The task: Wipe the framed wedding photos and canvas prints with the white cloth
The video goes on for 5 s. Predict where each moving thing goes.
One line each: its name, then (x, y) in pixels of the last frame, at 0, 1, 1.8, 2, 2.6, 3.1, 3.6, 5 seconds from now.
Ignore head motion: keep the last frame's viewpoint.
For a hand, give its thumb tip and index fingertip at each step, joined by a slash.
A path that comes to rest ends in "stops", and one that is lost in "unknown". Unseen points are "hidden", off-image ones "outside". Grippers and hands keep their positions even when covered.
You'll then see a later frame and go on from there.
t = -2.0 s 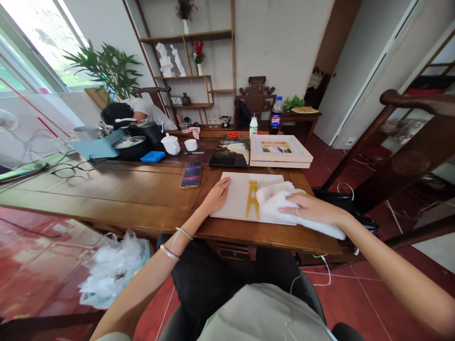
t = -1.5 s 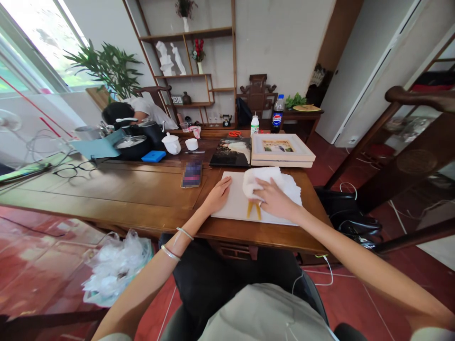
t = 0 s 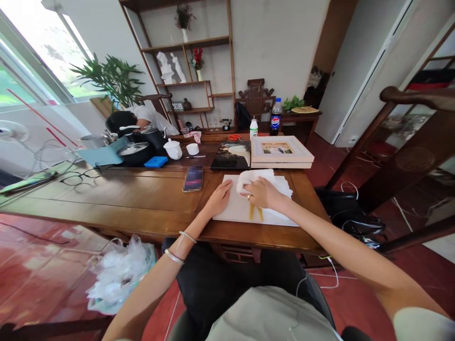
white cloth: (261, 183) (241, 180) (289, 209) (285, 201) (285, 204) (265, 184) (266, 205) (251, 184)
right hand: (244, 194)/(245, 193) (225, 169)/(230, 173) (279, 225)/(288, 229) (274, 213)/(283, 212) (270, 220)/(266, 224) (245, 190)/(241, 190) (258, 223)/(248, 225) (239, 199)/(233, 199)

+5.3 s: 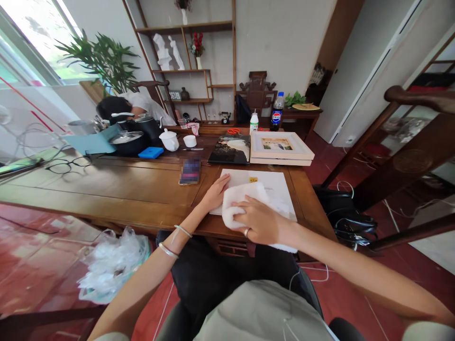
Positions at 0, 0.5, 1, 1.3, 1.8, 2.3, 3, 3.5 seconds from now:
white cloth: (249, 207) (242, 175) (275, 182) (284, 201) (282, 180) (271, 187) (257, 214) (272, 175)
right hand: (239, 225)/(235, 225) (227, 163)/(229, 167) (258, 174)/(258, 176) (285, 222)/(285, 218) (274, 183)/(271, 181) (260, 185)/(254, 183) (274, 229)/(269, 234) (259, 182)/(253, 181)

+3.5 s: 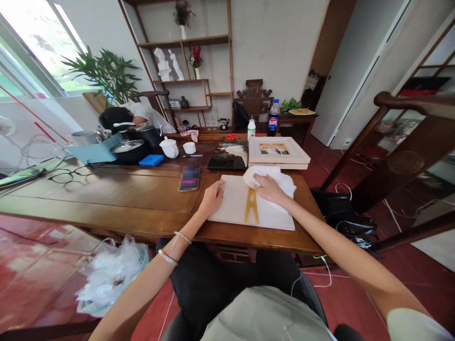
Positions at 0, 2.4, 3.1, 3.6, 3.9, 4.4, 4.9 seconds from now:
white cloth: (269, 180) (300, 228) (313, 186) (285, 190) (291, 191) stops
white couple portrait panel with yellow stand: (251, 201) (268, 164) (222, 179) (217, 157) (223, 144) (226, 144) (227, 146)
left hand: (221, 190)/(227, 183) (257, 199)/(253, 198) (209, 198)/(202, 193) (210, 173)/(206, 173) (220, 154)/(214, 157) (223, 150)/(219, 151) (226, 153)/(224, 154)
right hand: (256, 186)/(251, 186) (290, 186)/(294, 182) (309, 196)/(302, 184) (283, 187)/(279, 185) (241, 168)/(238, 166) (233, 148)/(232, 150) unknown

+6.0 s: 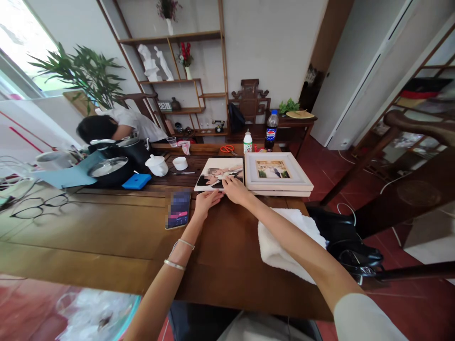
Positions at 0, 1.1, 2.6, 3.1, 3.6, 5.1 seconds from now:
white cloth: (293, 239) (293, 239) (293, 239) (293, 239) (293, 239) (300, 228)
dark wedding photo panel: (217, 192) (208, 191) hidden hidden (233, 270) (224, 249)
left hand: (219, 191)/(219, 193) (219, 188)/(209, 186) unknown
right hand: (226, 189)/(223, 180) (219, 185)/(210, 178) (228, 195)/(214, 186) (245, 187)/(238, 173) unknown

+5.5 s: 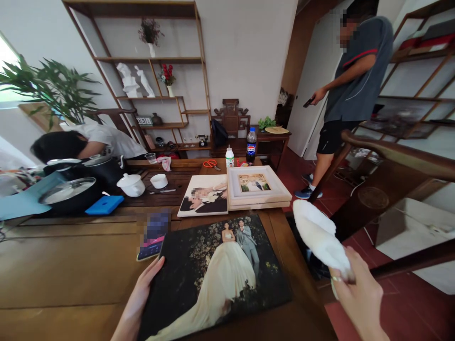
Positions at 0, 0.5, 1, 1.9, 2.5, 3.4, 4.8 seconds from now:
white cloth: (320, 237) (271, 253) (270, 249) (277, 266) (300, 278) (313, 247) (285, 265)
dark wedding photo panel: (213, 275) (225, 266) (230, 261) (231, 266) (240, 264) (241, 265) (239, 270)
left hand: (168, 260)/(169, 250) (190, 243)/(191, 235) (192, 242)/(192, 239) (206, 260)/(204, 239) (207, 265)/(205, 243) (209, 264)/(203, 247) (204, 274)/(210, 255)
right hand: (333, 265)/(330, 245) (290, 281)/(282, 264) (290, 280)/(280, 263) (287, 295)/(269, 289) (306, 281)/(303, 287) (311, 254)/(312, 254) (297, 292)/(281, 294)

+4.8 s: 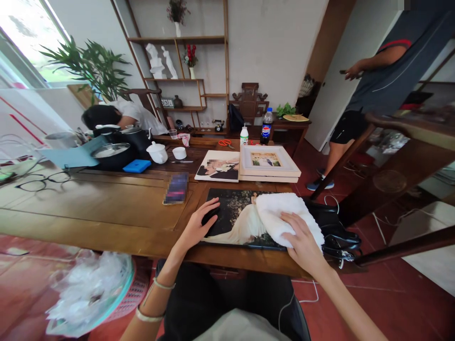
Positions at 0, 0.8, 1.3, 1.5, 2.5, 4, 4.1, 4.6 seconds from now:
white cloth: (286, 217) (283, 206) (271, 236) (272, 221) (281, 200) (271, 200) (270, 198) (261, 212)
right hand: (294, 242)/(280, 241) (286, 218)/(272, 210) (281, 266)/(259, 262) (281, 250)/(263, 246) (271, 210)/(269, 205) (263, 214)/(257, 210) (260, 211)/(255, 206) (260, 233)/(248, 228)

